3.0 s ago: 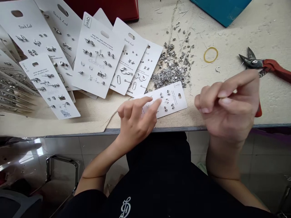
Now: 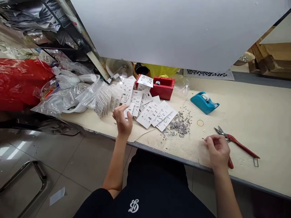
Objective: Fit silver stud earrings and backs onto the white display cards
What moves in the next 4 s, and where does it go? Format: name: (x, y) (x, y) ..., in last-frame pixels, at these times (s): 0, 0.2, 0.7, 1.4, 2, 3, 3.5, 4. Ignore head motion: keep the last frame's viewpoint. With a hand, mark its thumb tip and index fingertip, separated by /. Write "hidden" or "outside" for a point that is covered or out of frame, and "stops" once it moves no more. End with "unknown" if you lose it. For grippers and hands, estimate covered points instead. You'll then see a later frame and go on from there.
left hand: (128, 111)/(130, 106) (148, 117)/(149, 115) (209, 91)/(216, 90) (200, 89)/(199, 105) (187, 101)/(193, 112) (198, 107)/(189, 115) (195, 92)/(199, 99) unknown
right hand: (207, 135)/(208, 138) (203, 128)/(203, 130) (203, 104)/(207, 96) (212, 88)/(210, 99) (202, 90)/(205, 99) unknown

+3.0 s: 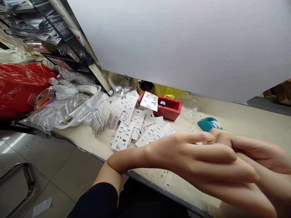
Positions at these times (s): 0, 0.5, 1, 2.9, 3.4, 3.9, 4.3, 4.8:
white Claire's earring display card: hidden hidden hidden hidden hidden (151, 143) (189, 134) (193, 145)
left hand: (223, 170)/(208, 176) (225, 157)/(225, 157) unknown

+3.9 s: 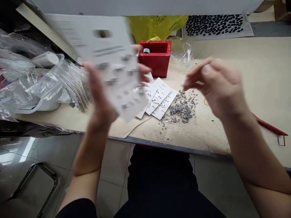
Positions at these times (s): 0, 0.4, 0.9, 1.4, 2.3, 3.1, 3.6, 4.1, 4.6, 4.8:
white Claire's earring display card: (114, 68) (180, 70) (187, 87) (187, 90) (195, 82) (189, 67) (189, 65) (189, 67) (192, 73) (193, 73)
left hand: (140, 82)/(149, 42) (177, 72)/(182, 74) (181, 91)/(184, 87) (183, 94)/(181, 88) (184, 97)/(187, 89) (184, 87)/(179, 80) (183, 89)/(178, 80) (185, 92)/(177, 80) (182, 98)/(178, 83) (182, 98)/(177, 84)
right hand: (201, 69)/(191, 78) (185, 86)/(182, 80) (191, 79)/(191, 76) (191, 84)/(194, 89) (204, 78)/(211, 80) (179, 90)/(178, 81) (178, 93)/(183, 78) (179, 97)/(182, 84) (179, 101)/(184, 93) (179, 102)/(183, 93)

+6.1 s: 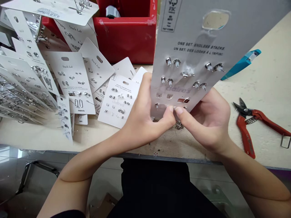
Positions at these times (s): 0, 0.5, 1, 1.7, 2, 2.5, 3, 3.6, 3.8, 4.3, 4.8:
white Claire's earring display card: (190, 67) (191, 67) (190, 65) (196, 62) (197, 64) (198, 65) (190, 60) (186, 64) (186, 65) (185, 63) (185, 66)
left hand: (183, 106)/(170, 88) (181, 108)/(173, 87) (178, 105)/(169, 86) (178, 111)/(173, 92) (178, 113)/(180, 90) (178, 113)/(179, 90) (179, 104)/(171, 86) (185, 106)/(172, 84) (182, 105)/(169, 84) (187, 107)/(169, 81) (178, 105)/(168, 84)
right hand: (175, 107)/(181, 108) (175, 108)/(181, 108) (174, 109)/(176, 101) (180, 111)/(181, 98) (180, 111)/(182, 103) (176, 111)/(182, 104) (178, 105)/(180, 87) (175, 103)/(176, 83) (176, 104)/(177, 85) (176, 106)/(179, 84) (175, 107)/(175, 83)

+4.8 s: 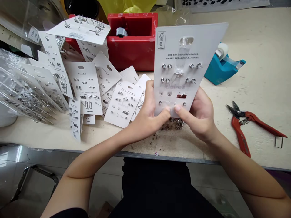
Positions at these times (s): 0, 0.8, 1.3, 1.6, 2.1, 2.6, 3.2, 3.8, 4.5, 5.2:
white Claire's earring display card: (179, 74) (174, 99) (175, 102) (175, 102) (172, 103) (170, 104) (173, 104) (185, 114) (187, 118) (187, 122)
left hand: (175, 105)/(166, 88) (178, 102)/(167, 88) (181, 108)/(173, 90) (178, 106)/(172, 86) (179, 104)/(171, 88) (171, 101)/(168, 91) (174, 107)/(167, 83) (173, 108)/(179, 105) (172, 112)/(174, 117) (178, 116)/(172, 123)
right hand: (172, 106)/(172, 87) (174, 99)/(174, 87) (171, 103)/(168, 90) (171, 104)/(171, 91) (170, 105)/(168, 87) (170, 107)/(168, 90) (173, 108)/(170, 93) (180, 106)/(169, 88) (177, 108)/(161, 95) (179, 116)/(161, 100)

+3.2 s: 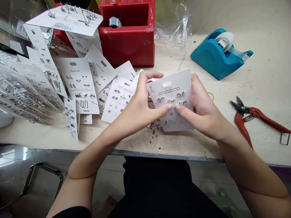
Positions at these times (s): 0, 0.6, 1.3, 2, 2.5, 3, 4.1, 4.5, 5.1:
white Claire's earring display card: (172, 102) (186, 113) (188, 117) (187, 121) (191, 119) (191, 117) (187, 120) (185, 119) (181, 117)
strip of clear tape: hidden hidden hidden hidden hidden (178, 110) (171, 108) (168, 107) (164, 102)
left hand: (174, 105)/(166, 79) (172, 106)/(178, 103) (172, 110)/(173, 115) (178, 114)/(171, 121) (178, 114)/(177, 120) (180, 110)/(177, 109) (181, 116)/(175, 113) (173, 105)/(174, 108) (175, 99)/(159, 91)
right hand: (172, 106)/(169, 90) (180, 104)/(168, 84) (177, 106)/(159, 92) (179, 114)/(159, 98) (180, 112)/(160, 99) (181, 107)/(160, 94) (177, 112)/(159, 102) (180, 109)/(161, 96) (177, 110)/(159, 94)

